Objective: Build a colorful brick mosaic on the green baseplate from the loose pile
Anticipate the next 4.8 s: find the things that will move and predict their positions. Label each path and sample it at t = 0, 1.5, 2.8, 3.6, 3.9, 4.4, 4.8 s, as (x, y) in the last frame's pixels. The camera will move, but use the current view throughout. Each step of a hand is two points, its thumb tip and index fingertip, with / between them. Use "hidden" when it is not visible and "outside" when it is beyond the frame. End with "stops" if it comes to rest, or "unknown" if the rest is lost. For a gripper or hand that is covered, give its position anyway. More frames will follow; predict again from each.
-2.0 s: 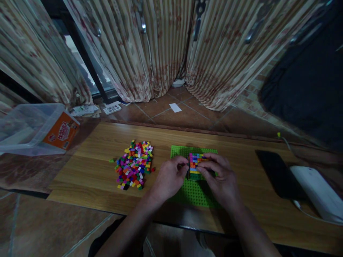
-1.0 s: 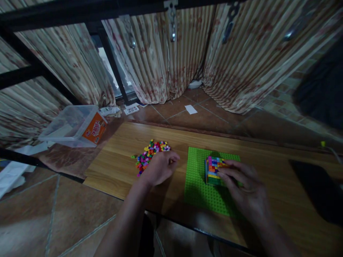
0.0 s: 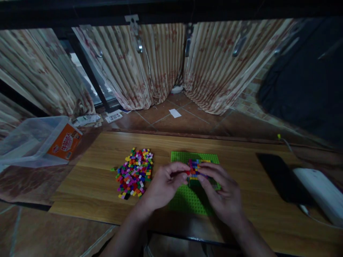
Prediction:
small red brick: (189, 173) hidden hidden hidden (202, 173) hidden hidden
left hand: (188, 176)/(191, 173) (187, 176)/(192, 176) (170, 167)/(175, 164) (166, 164)/(170, 164) (179, 170)/(183, 170) (187, 174)/(192, 175) (188, 176)/(193, 175)

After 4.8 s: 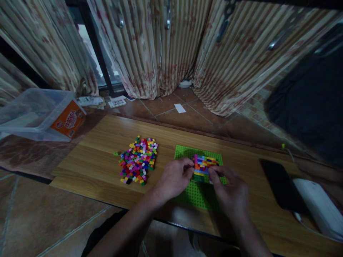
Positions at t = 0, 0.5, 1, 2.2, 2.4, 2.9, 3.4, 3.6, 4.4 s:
left hand: (192, 169)/(197, 170) (193, 169)/(197, 170) (193, 170)/(197, 170) (122, 133)/(125, 132) (110, 132)/(112, 131) (97, 133)/(100, 131) (98, 133)/(101, 132) (99, 133)/(102, 132) (102, 133)/(104, 133)
right hand: (211, 170)/(209, 171) (206, 169)/(205, 171) (207, 169)/(205, 171) (148, 192)/(150, 184) (136, 191)/(141, 178) (124, 186)/(122, 180) (146, 180)/(144, 173) (154, 184)/(154, 177) (156, 177)/(158, 176)

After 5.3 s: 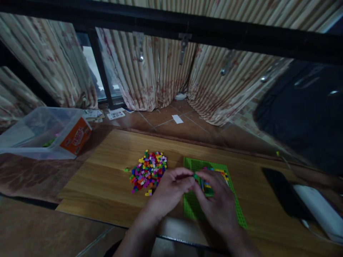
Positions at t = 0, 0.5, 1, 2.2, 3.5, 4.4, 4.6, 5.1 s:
small green brick: (196, 176) (216, 184) hidden hidden (214, 178) (219, 183) hidden hidden
left hand: (196, 180)/(197, 180) (217, 187)/(214, 185) (213, 177)/(212, 176) (205, 178)/(207, 180) (216, 180)/(213, 178) (224, 182)/(216, 180) (223, 182)/(217, 180) (206, 175)/(206, 176)
right hand: (195, 183)/(195, 177) (217, 188)/(214, 185) (245, 182)/(240, 176) (218, 179)/(217, 177) (225, 185)/(222, 178) (220, 188)/(219, 182) (221, 188)/(219, 183) (223, 182)/(222, 181)

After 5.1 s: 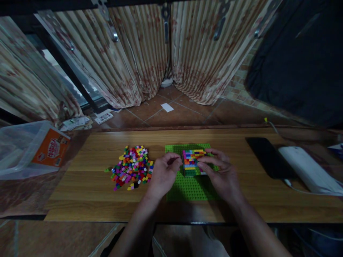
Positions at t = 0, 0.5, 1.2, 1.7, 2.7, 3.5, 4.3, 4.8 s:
small yellow brick: (132, 186) (132, 186) (132, 186) (133, 184) (135, 181) (172, 158) (175, 155) (179, 156)
left hand: (181, 160)/(183, 160) (184, 163)/(186, 163) (185, 165)/(187, 165) (136, 146)/(138, 147) (122, 152)/(124, 154) (176, 161)/(175, 161) (180, 156)/(179, 160) (182, 158)/(181, 160)
right hand: (199, 163)/(199, 161) (196, 163)/(197, 161) (195, 163)/(199, 164) (189, 173)/(189, 171) (135, 185)/(134, 181) (179, 160)/(176, 159) (203, 156)/(202, 156) (198, 161)/(196, 161)

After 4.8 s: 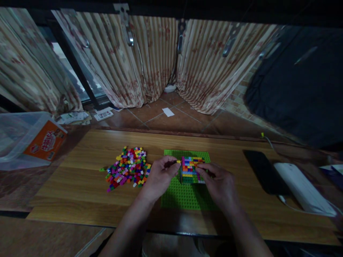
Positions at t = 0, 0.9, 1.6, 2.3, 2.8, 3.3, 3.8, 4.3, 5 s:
small yellow brick: (178, 161) (177, 162) (179, 165) (187, 165) (189, 169) (181, 164) (183, 167) (183, 167) (185, 169)
left hand: (182, 164)/(180, 166) (180, 165)/(179, 166) (181, 166)/(180, 168) (188, 170)/(189, 169) (192, 172)/(191, 173) (184, 166)/(184, 166) (184, 169)/(185, 168) (184, 169)/(185, 169) (186, 171)/(187, 171)
right hand: (197, 169)/(195, 169) (198, 169)/(198, 167) (197, 166)/(198, 167) (189, 170)/(187, 169) (190, 173)/(187, 174) (201, 171)/(199, 171) stops

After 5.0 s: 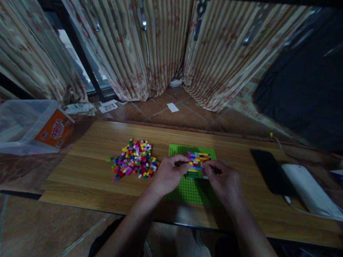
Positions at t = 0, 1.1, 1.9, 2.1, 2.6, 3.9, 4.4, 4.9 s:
small yellow brick: (191, 163) (197, 167) (203, 165) (203, 164) hidden hidden hidden hidden
small black brick: hidden hidden hidden hidden hidden (200, 164) (214, 163) (206, 166)
left hand: (192, 166)/(193, 166) (197, 170)/(198, 160) (186, 163)/(190, 162) (186, 163)/(190, 161) (185, 163)/(190, 161) (191, 165)/(194, 163) (190, 160)/(192, 161) (189, 161)/(190, 158)
right hand: (205, 165)/(203, 168) (199, 169)/(196, 172) (205, 165)/(204, 164) (204, 164)/(204, 164) (210, 162)/(208, 165) (203, 167)/(200, 165) (217, 167)/(215, 166) (209, 168)/(207, 167)

